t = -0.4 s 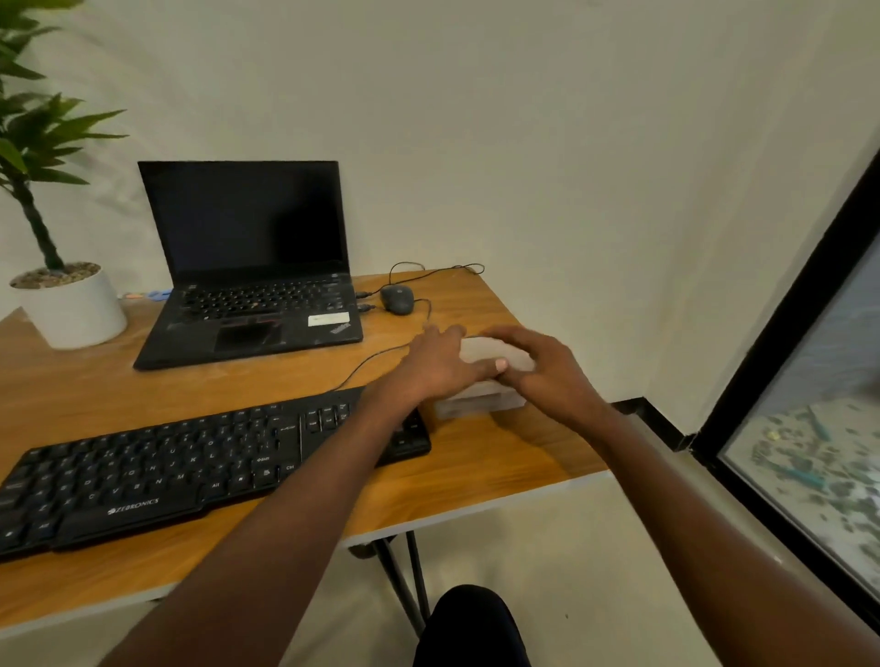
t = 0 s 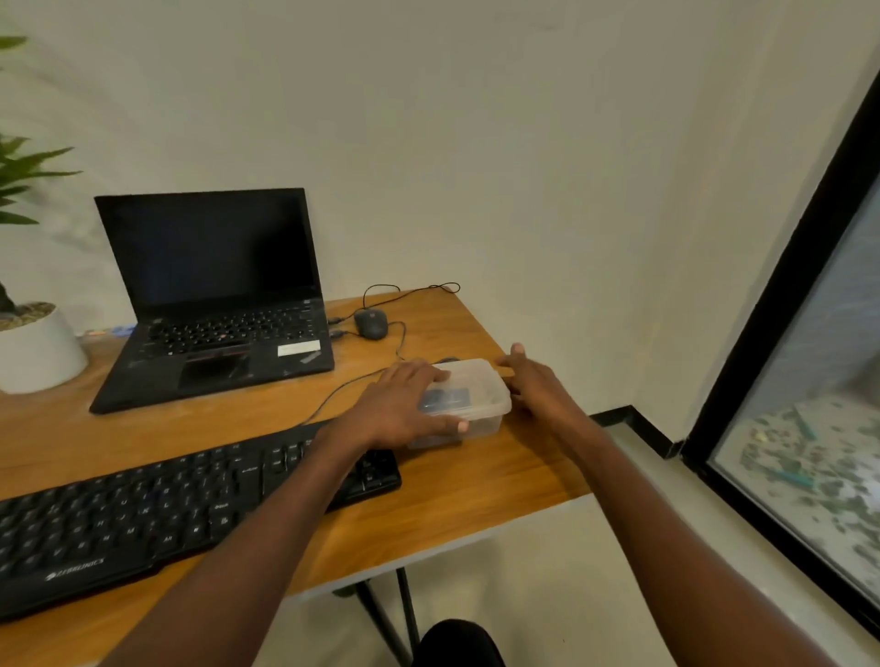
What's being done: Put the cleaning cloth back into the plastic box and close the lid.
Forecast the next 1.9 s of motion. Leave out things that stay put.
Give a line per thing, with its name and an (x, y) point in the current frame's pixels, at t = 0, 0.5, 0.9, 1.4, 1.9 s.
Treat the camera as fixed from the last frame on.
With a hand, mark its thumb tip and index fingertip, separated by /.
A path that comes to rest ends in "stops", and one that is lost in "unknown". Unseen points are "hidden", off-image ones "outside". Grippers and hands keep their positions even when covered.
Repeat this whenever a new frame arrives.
clear plastic box with red-clipped lid: (461, 400) (460, 400) (457, 399) (450, 397) (438, 296)
left hand: (464, 425)/(445, 370) (463, 424)/(446, 368) (462, 425)/(443, 369) (447, 407)/(399, 389) (415, 301)/(406, 302)
right hand: (510, 347)/(489, 369) (513, 365)/(513, 354) (497, 388)/(509, 352) (497, 391)/(501, 384) (462, 299)/(483, 289)

